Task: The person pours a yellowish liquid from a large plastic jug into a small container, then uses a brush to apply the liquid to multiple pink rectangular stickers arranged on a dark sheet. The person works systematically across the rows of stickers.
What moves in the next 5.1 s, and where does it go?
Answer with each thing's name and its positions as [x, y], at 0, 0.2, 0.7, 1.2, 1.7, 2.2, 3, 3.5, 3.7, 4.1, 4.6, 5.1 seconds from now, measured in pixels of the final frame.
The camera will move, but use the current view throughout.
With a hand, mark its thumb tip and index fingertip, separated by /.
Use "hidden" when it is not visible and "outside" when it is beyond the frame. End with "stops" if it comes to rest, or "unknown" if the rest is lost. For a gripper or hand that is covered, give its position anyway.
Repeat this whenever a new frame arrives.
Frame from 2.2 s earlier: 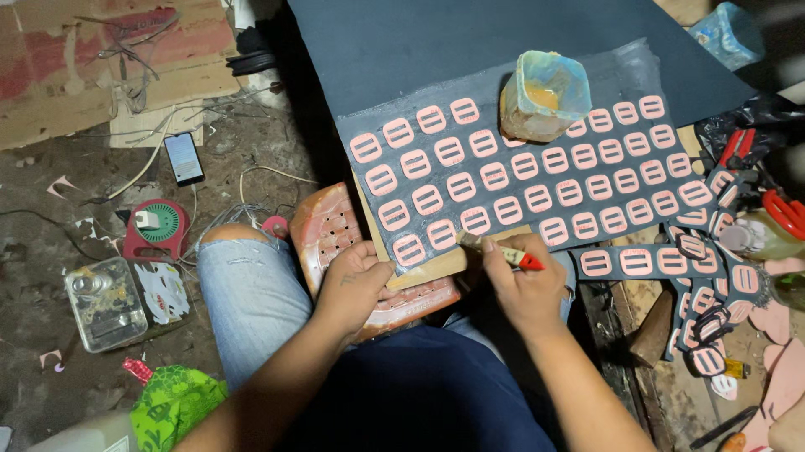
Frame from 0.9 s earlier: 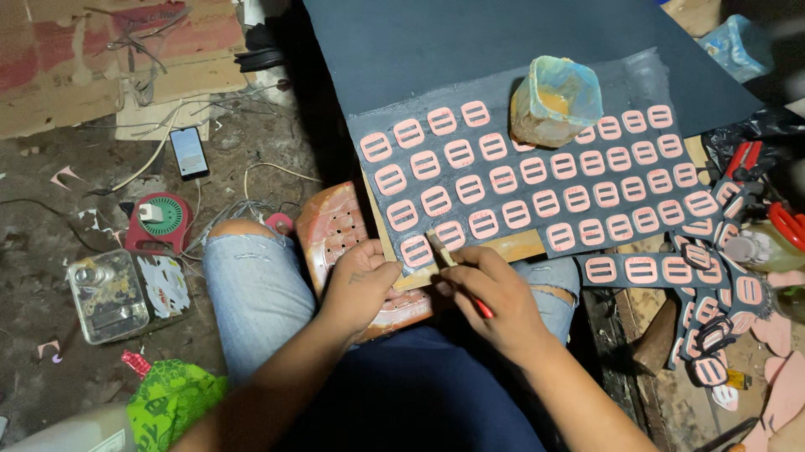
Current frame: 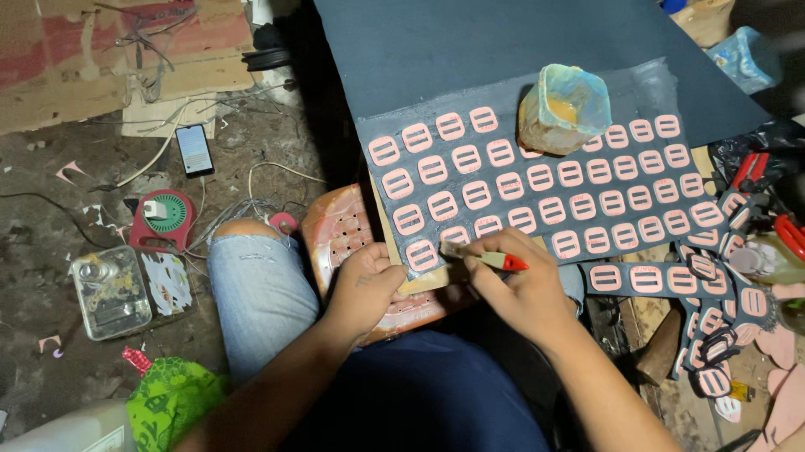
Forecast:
small paintbrush with red-tipped handle: [485, 257] [457, 243] [480, 231] [490, 226] [518, 235] [492, 240] [507, 243] [493, 252] [505, 247] [484, 261] [512, 238] [492, 266]
right hand: [475, 266]/[475, 256] [447, 252]/[449, 240] [470, 229]/[476, 228] [479, 227]/[481, 233] [506, 232]/[502, 241] [482, 246]/[478, 244] [500, 245]/[497, 240] [481, 252]/[479, 247] [493, 254]/[490, 242] [475, 264]/[471, 253] [501, 245]/[497, 237] [480, 272]/[482, 259]

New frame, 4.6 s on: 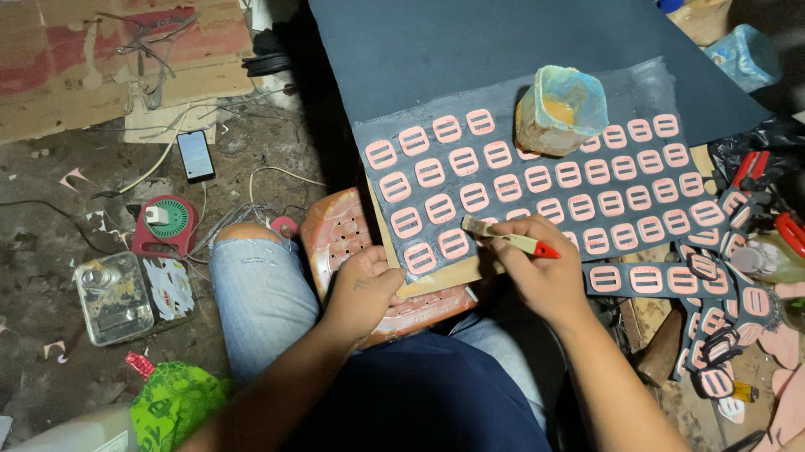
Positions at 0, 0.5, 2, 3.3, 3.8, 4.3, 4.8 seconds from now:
small paintbrush with red-tipped handle: [511, 239] [491, 267] [497, 268] [458, 240] [608, 84] [552, 162] [425, 225]
right hand: [500, 247]/[496, 238] [479, 274]/[480, 260] [485, 279]/[483, 264] [444, 248]/[446, 245] [594, 87]/[609, 83] [546, 161]/[537, 171] [411, 235]/[431, 229]

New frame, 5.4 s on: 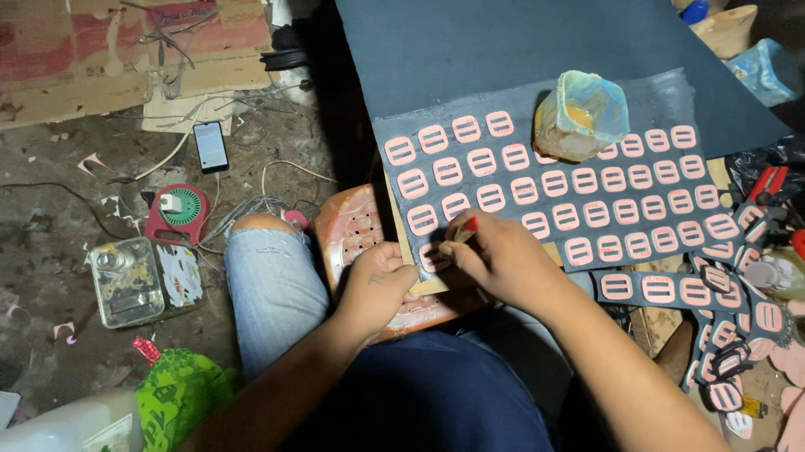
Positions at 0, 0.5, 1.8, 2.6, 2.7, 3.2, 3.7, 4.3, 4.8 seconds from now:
small paintbrush with red-tipped handle: [458, 239] [447, 260] [469, 288] [474, 248] [457, 258] [475, 283] [475, 233] [468, 294] [479, 296]
right hand: [449, 251]/[456, 237] [454, 280]/[452, 259] [457, 294]/[456, 282] [456, 250]/[460, 242] [442, 265]/[445, 250] [457, 288]/[461, 279] [456, 235]/[469, 239] [455, 296]/[463, 289] [464, 297]/[471, 284]

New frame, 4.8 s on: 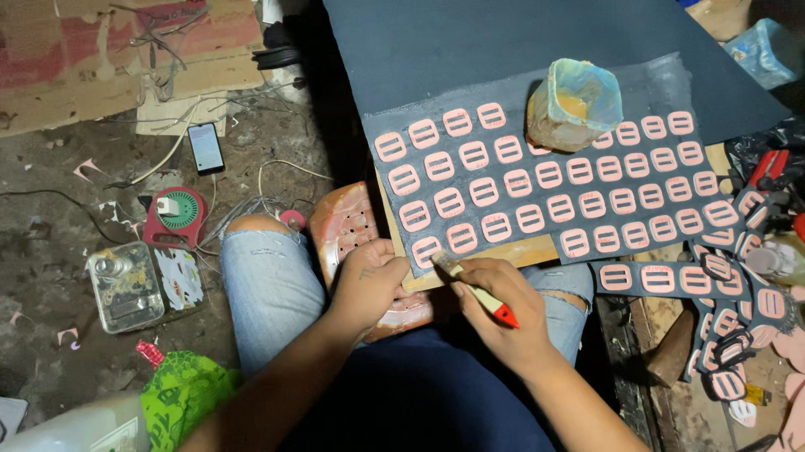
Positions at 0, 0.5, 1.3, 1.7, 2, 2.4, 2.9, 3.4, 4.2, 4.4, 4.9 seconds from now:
small paintbrush with red-tipped handle: [474, 289] [658, 140] [624, 174] [547, 209] [525, 194] [532, 184] [527, 205] [519, 247] [541, 248] [527, 244] [638, 145]
left hand: [408, 261]/[418, 255] [384, 245]/[387, 232] [486, 183]/[491, 119] [483, 198]/[487, 121] stops
right hand: [459, 290]/[466, 277] [644, 135]/[647, 133] [622, 161]/[608, 173] [529, 204]/[540, 205] [505, 195]/[521, 194] [516, 184]/[530, 179] [512, 214]/[514, 208] [507, 248]/[510, 238] [524, 253]/[532, 236] [510, 250]/[516, 236] [621, 145]/[632, 132]

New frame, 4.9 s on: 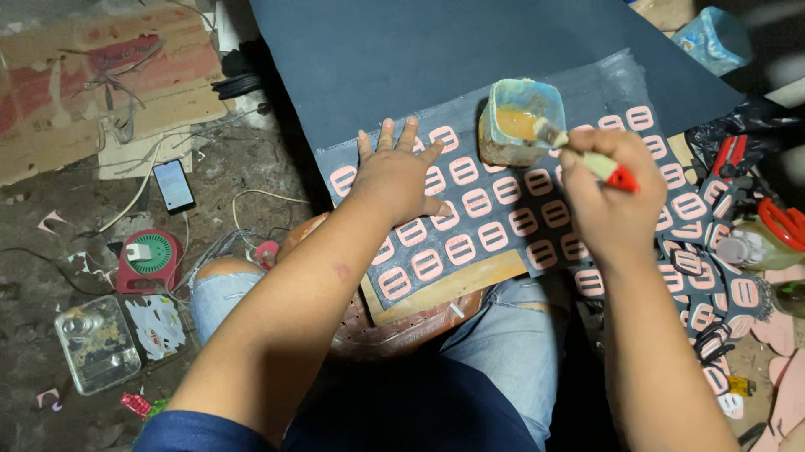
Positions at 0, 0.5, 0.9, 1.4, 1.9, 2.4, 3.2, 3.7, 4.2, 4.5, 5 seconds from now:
small paintbrush with red-tipped handle: [586, 157] [618, 102] [525, 233] [508, 282] [503, 291] [489, 280] [469, 219] [508, 219] [497, 240] [479, 228] [487, 215]
right hand: [569, 157]/[578, 145] [586, 116]/[595, 105] [518, 238]/[520, 224] [497, 280]/[512, 274] [486, 285]/[502, 281] [472, 279]/[486, 270] [463, 234]/[471, 213] [496, 224]/[505, 217] [485, 242]/[494, 238] [466, 236]/[482, 223] [469, 224]/[489, 205]

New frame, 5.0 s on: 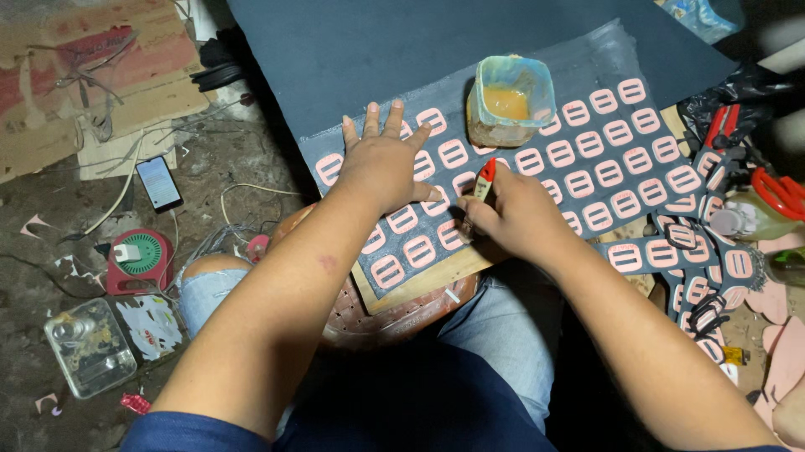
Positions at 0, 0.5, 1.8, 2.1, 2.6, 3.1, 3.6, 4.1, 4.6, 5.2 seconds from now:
small paintbrush with red-tipped handle: [478, 197] [477, 201] [533, 66] [590, 54] [544, 201] [485, 176] [548, 214] [537, 252] [516, 275] [521, 250]
right hand: [460, 207]/[480, 187] [460, 201]/[472, 197] [520, 72]/[539, 63] [562, 64]/[580, 63] [531, 197]/[538, 201] [475, 184]/[478, 182] [529, 204]/[544, 223] [525, 241]/[530, 257] [503, 275]/[505, 265] [511, 250]/[515, 241]

